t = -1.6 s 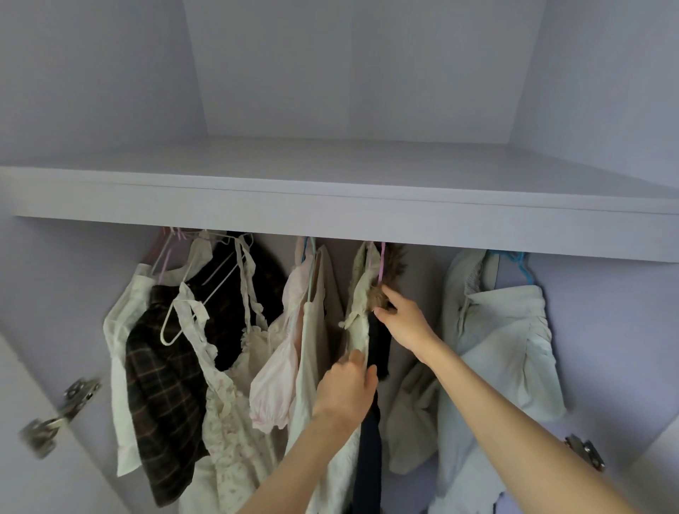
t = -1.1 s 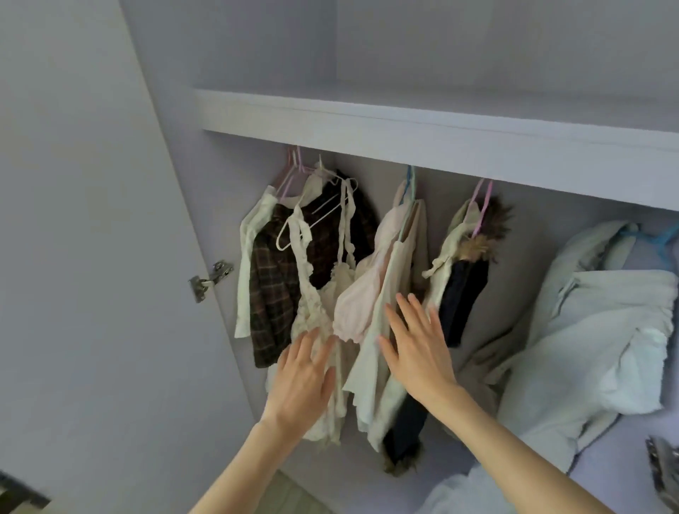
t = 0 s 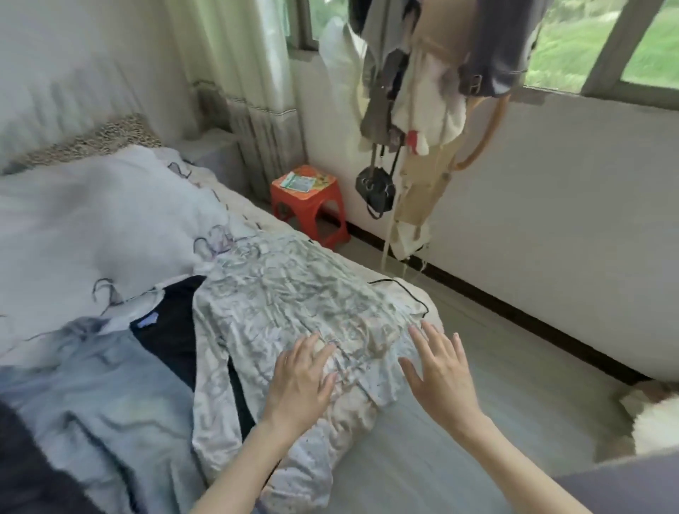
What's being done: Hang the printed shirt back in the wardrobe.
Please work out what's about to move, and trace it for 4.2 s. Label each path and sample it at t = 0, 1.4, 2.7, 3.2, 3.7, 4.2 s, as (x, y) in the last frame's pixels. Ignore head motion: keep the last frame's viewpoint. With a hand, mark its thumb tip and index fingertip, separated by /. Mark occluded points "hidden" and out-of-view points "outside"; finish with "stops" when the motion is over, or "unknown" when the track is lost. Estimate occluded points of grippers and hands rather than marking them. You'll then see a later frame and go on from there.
white printed shirt: (292, 318) (292, 318) (308, 291) (432, 300) outside outside
left hand: (330, 374)/(329, 356) (222, 286)/(218, 283) (255, 220)/(255, 219) (429, 195)/(431, 192) outside outside
right hand: (402, 357)/(410, 337) (276, 272)/(277, 261) (321, 193)/(325, 200) (568, 208)/(565, 226) outside unknown

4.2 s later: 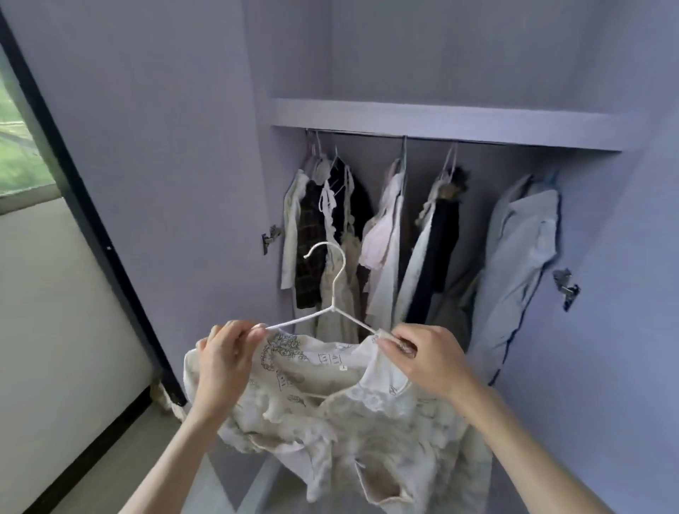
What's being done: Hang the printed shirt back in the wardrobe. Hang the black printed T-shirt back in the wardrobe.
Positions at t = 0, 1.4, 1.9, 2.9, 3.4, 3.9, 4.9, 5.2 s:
white printed shirt: (334, 419) (470, 288) (451, 255) (445, 255) (431, 309) stops
left hand: (262, 326)/(261, 335) (426, 234)/(424, 223) (434, 228)/(428, 214) (442, 240)/(439, 223) (402, 270)/(399, 247) (277, 408)/(254, 392) unknown
right hand: (378, 337)/(411, 354) (487, 214)/(482, 220) (468, 178)/(465, 183) (444, 199)/(450, 190) (425, 243)/(427, 231) (319, 355)/(301, 336) unknown

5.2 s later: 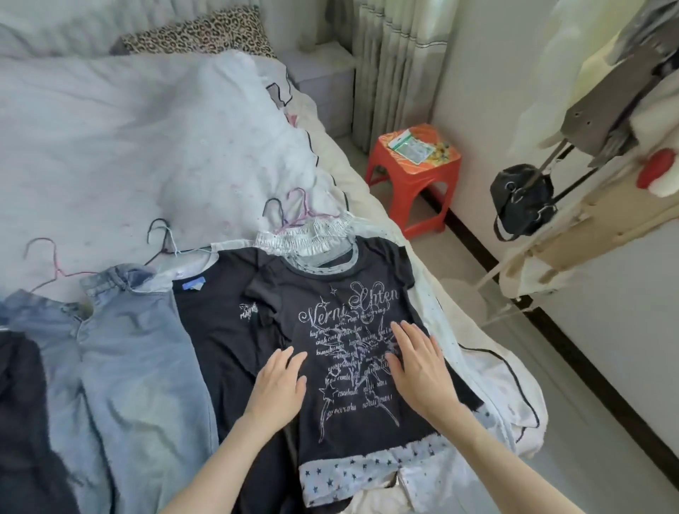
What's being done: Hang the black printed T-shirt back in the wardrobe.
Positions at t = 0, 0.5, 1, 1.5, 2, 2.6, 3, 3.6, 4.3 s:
black printed T-shirt with star collar: (350, 355) (350, 355) (354, 344) (358, 351) (368, 361) outside hidden hidden hidden
left hand: (303, 371)/(303, 344) (274, 275)/(273, 261) (286, 256)/(281, 255) (284, 271)/(285, 277) (346, 235)/(342, 241) outside unknown
right hand: (390, 351)/(394, 321) (373, 253)/(377, 239) (367, 259)/(369, 248) (371, 255)/(380, 262) (508, 280)/(495, 291) unknown

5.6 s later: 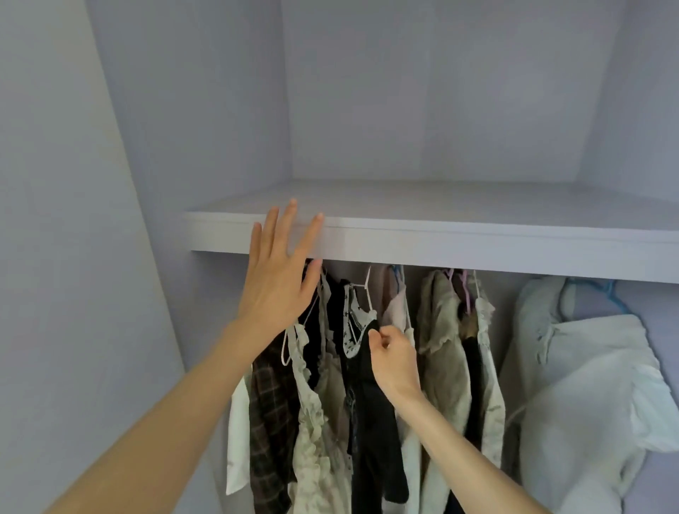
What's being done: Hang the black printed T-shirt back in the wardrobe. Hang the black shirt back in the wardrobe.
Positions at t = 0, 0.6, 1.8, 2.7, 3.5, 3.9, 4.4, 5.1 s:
black printed T-shirt with star collar: (373, 424) (375, 376) (370, 358) stops
left hand: (315, 256)/(314, 213) (316, 242)/(311, 210) outside unknown
right hand: (373, 327)/(371, 341) (388, 303)/(386, 315) outside unknown

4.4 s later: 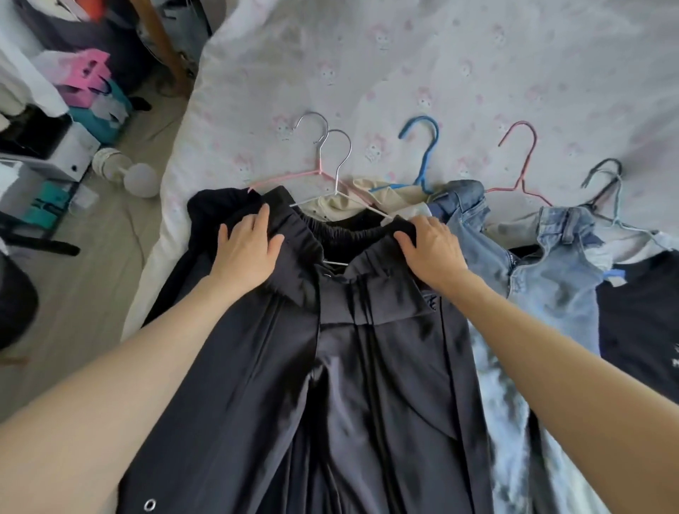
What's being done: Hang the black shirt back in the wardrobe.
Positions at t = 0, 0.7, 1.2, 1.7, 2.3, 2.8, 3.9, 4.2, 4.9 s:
black trousers: (324, 355) outside hidden hidden hidden hidden hidden hidden hidden
left hand: (277, 233)/(260, 200) (533, 507)/(451, 468) unknown
right hand: (398, 230)/(413, 224) outside unknown

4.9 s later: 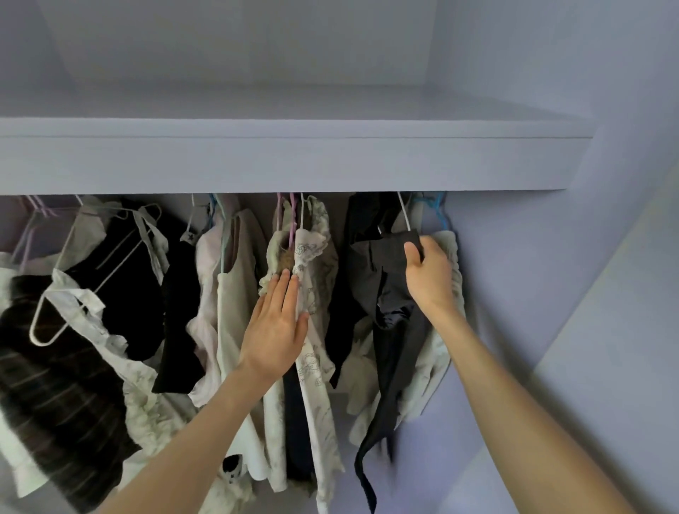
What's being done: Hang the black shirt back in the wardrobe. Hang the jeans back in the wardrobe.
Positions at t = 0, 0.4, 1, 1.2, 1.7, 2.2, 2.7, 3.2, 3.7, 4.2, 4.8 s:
black trousers: (384, 313) (390, 316) (399, 324) (387, 343) (377, 387) hidden hidden hidden hidden hidden hidden
left hand: (304, 308)/(291, 280) (301, 309)/(290, 279) (292, 314)/(281, 281) (283, 351)/(279, 318) outside unknown
right hand: (411, 241)/(407, 246) (422, 247)/(427, 250) (439, 270)/(451, 245) (400, 305)/(418, 268) outside/(188, 492) unknown

